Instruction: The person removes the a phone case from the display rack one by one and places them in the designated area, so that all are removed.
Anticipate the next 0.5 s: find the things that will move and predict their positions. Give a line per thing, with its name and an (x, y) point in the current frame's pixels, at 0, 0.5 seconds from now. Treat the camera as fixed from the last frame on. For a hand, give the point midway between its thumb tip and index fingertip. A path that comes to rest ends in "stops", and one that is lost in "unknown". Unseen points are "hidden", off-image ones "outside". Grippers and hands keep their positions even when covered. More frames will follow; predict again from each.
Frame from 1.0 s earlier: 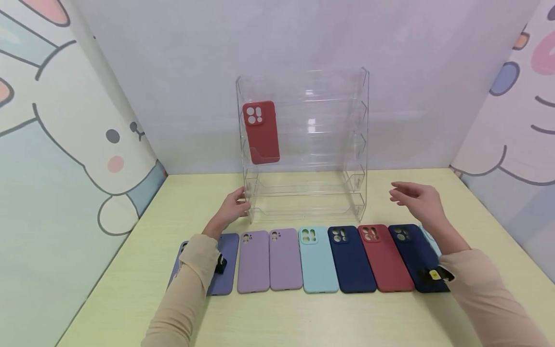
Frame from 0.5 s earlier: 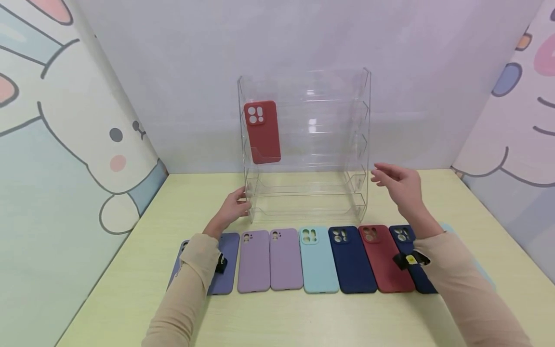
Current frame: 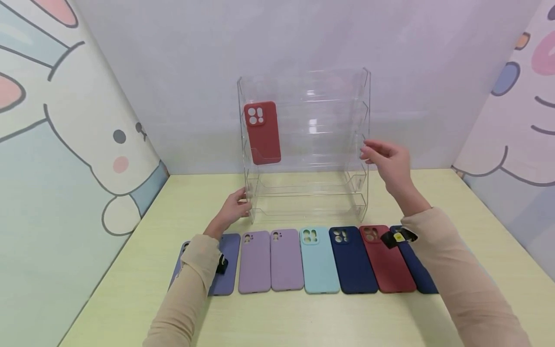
right hand: (364, 144) (345, 128)

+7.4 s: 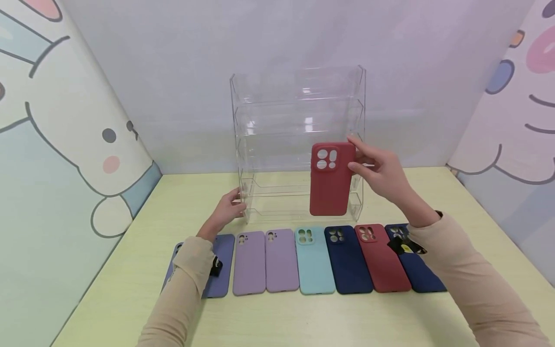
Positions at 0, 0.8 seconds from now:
red phone case: (332, 179) (361, 192)
right hand: (351, 151) (377, 164)

